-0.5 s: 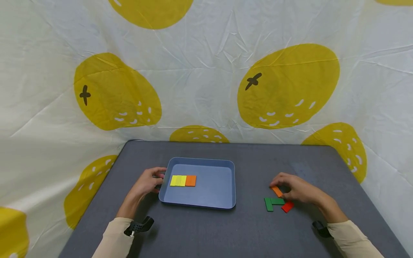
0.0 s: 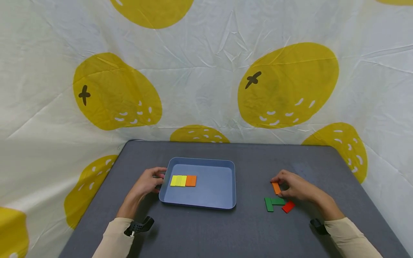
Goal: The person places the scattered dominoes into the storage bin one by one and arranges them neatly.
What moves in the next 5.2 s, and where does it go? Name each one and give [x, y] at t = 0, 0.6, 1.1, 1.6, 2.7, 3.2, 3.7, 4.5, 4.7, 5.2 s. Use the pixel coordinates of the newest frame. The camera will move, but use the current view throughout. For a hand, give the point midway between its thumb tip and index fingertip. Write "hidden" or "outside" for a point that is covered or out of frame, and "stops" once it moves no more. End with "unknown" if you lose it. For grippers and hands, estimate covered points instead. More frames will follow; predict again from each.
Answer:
orange domino: [276, 188] [275, 187] [270, 185] [264, 183] [241, 174] [227, 173] [214, 172] [202, 172] [200, 175] [200, 179]
right hand: [278, 191] [278, 189] [274, 187] [268, 184] [243, 176] [230, 175] [216, 174] [204, 174] [203, 177] [202, 182]

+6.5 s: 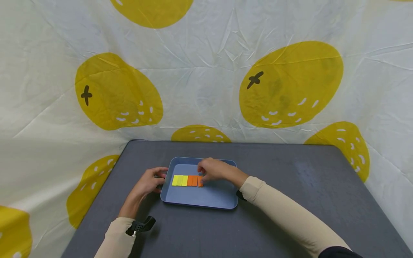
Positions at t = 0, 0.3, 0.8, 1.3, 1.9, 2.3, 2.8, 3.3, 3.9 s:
right hand: [204, 179] [209, 175] [224, 174] [241, 174] [258, 180] [266, 192] [273, 204] stops

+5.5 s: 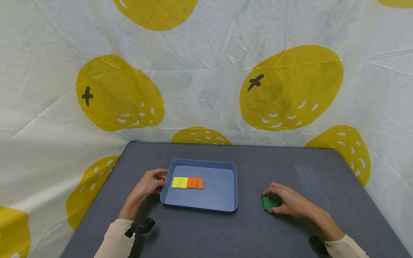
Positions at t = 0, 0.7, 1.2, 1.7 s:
green domino: [267, 203] [261, 199] [254, 194] [248, 190]
right hand: [269, 204] [265, 201] [258, 197] [251, 193]

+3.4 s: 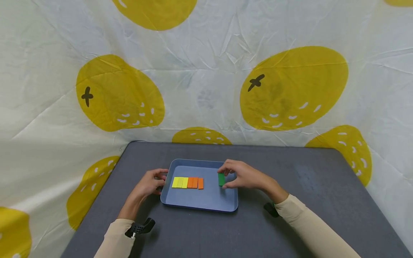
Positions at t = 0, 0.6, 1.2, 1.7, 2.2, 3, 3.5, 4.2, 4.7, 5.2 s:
green domino: hidden [213, 178] [208, 179] [205, 182] stops

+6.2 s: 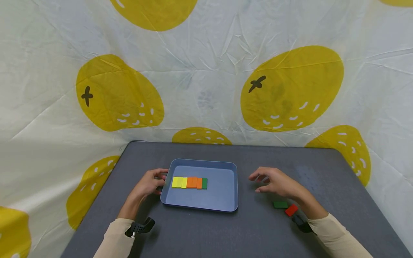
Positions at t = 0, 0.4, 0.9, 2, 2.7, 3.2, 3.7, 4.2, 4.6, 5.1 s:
green domino: [281, 204] [281, 204] [281, 204] [279, 202] [276, 197] [275, 196] [274, 195] [272, 193] [268, 193] [261, 187]
right hand: [257, 187] [263, 191] [271, 198] [281, 202] [276, 197] [278, 197] [278, 197] [275, 195] [272, 194] [266, 188]

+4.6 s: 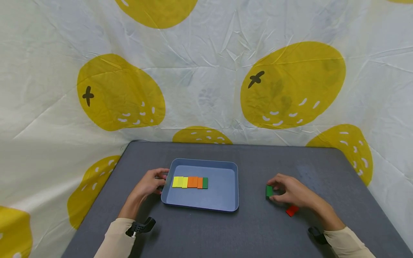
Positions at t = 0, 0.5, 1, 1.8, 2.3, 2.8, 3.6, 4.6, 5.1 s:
green domino: [269, 191] [262, 185] [253, 181] [235, 178] [224, 177] [218, 178] [210, 178] [209, 180] [211, 183]
right hand: [273, 193] [267, 187] [257, 183] [238, 181] [228, 180] [221, 180] [213, 180] [213, 182] [215, 185]

